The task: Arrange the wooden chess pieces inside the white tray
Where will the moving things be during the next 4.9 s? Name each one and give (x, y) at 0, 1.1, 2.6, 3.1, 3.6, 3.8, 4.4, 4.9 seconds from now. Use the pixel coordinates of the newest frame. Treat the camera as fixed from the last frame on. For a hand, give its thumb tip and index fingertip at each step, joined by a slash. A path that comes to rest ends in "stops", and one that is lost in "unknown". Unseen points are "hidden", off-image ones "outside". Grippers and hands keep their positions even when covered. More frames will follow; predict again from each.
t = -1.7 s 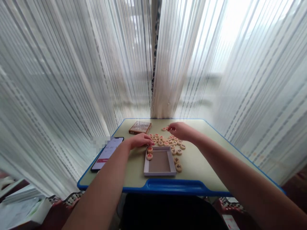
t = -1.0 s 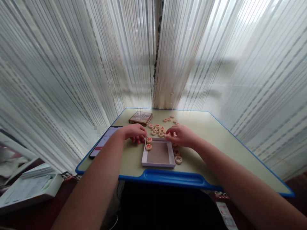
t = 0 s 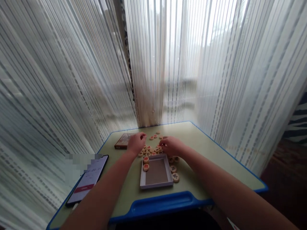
left hand: (145, 137)/(146, 138) (152, 149)/(152, 148) (144, 143)/(146, 142) (142, 142)/(146, 141) (143, 143)/(146, 142) (142, 142)/(146, 140) (144, 144)/(148, 144) (142, 144)/(146, 142)
right hand: (162, 147)/(160, 147) (165, 142)/(164, 138) (163, 144)/(161, 142) (165, 139)/(160, 137) (161, 140)/(161, 139) (160, 139)/(159, 138) (156, 143)/(154, 139) (158, 140)/(156, 139)

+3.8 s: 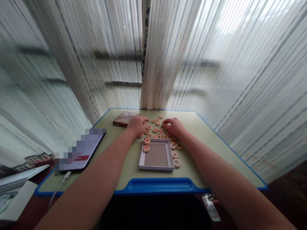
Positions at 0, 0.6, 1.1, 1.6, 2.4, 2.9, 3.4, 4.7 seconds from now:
right hand: (164, 124)/(162, 123) (159, 127)/(157, 122) (162, 125)/(159, 123) (163, 122)/(161, 124) (167, 130)/(166, 129) (174, 129)/(173, 126) (172, 129)/(171, 127) (165, 130)/(164, 129)

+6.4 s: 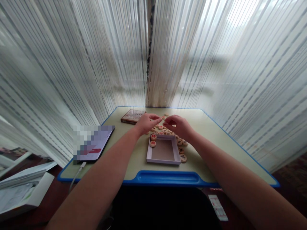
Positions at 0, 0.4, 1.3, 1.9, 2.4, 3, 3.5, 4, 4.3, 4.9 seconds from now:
round wooden chess piece with red character: (161, 119) (162, 121) (161, 115) (164, 119) (164, 120) (164, 120) (157, 132) (154, 135) (154, 137) (153, 138)
left hand: (161, 120)/(160, 120) (165, 123)/(163, 122) (162, 115)/(161, 114) (164, 118)/(163, 118) (165, 120)/(164, 120) (164, 121)/(164, 121) (157, 134)/(159, 131) (154, 141)/(157, 136) (155, 138)/(156, 136) (155, 135)/(154, 135)
right hand: (165, 124)/(164, 121) (164, 124)/(165, 122) (168, 123)/(166, 116) (166, 124)/(164, 118) (165, 125)/(164, 120) (165, 125)/(165, 121) (161, 135)/(162, 133) stops

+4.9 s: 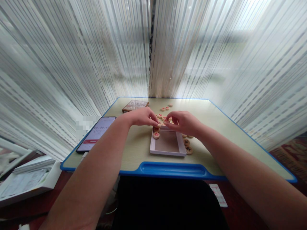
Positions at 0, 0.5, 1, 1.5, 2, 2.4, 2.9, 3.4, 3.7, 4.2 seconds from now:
round wooden chess piece with red character: (166, 122) (166, 128) (163, 139) (164, 133) (166, 134) (182, 113) (183, 111) (170, 118) (166, 126) (158, 133)
left hand: (159, 126)/(157, 126) (157, 131)/(157, 128) (158, 131)/(160, 126) (158, 131)/(159, 127) (159, 116)/(159, 117) (151, 112)/(155, 111) (147, 116)/(155, 112) (146, 120)/(155, 117) (147, 115)/(153, 115) (151, 115)/(153, 116)
right hand: (167, 124)/(167, 122) (166, 130)/(166, 128) (164, 142)/(160, 139) (165, 136)/(162, 134) (168, 137)/(167, 135) (180, 114)/(181, 113) (183, 110)/(184, 111) (171, 120)/(171, 119) (166, 127)/(166, 126) (159, 136)/(158, 133)

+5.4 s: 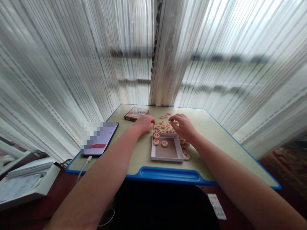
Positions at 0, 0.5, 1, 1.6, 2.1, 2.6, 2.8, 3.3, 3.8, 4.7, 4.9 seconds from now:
round wooden chess piece with red character: (166, 116) (168, 115) (171, 116) (174, 141) (171, 142) stops
round wooden chess piece with red character: (168, 114) (168, 114) (168, 114) (168, 114) (171, 113) (169, 117) (168, 121) hidden hidden hidden hidden
left hand: (153, 122)/(155, 123) (153, 121)/(156, 123) (153, 121)/(156, 122) (152, 122)/(156, 123) (153, 123)/(157, 124) (154, 123)/(158, 124) (159, 121)/(160, 120) (158, 121)/(159, 122) stops
right hand: (173, 121)/(170, 121) (169, 115)/(167, 115) (171, 118)/(171, 117) (170, 140)/(174, 139) (174, 115)/(170, 112) (170, 115)/(170, 117) (171, 118)/(170, 123) (175, 124)/(172, 125) (175, 125)/(171, 126) (170, 126)/(170, 126) (168, 130)/(168, 131)

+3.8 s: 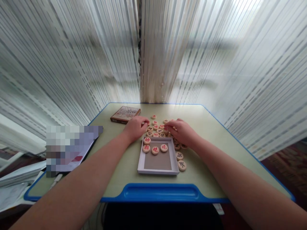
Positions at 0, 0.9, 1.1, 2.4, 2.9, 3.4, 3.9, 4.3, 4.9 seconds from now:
round wooden chess piece with red character: (155, 150) (155, 150) (155, 150) (155, 150) (151, 146) (147, 146) stops
round wooden chess piece with red character: hidden (163, 127) (161, 134) (150, 163) stops
right hand: (167, 126)/(164, 127) (161, 129)/(162, 128) (158, 135)/(159, 135) (155, 152)/(151, 147) (151, 149)/(151, 145) (146, 148)/(146, 145) stops

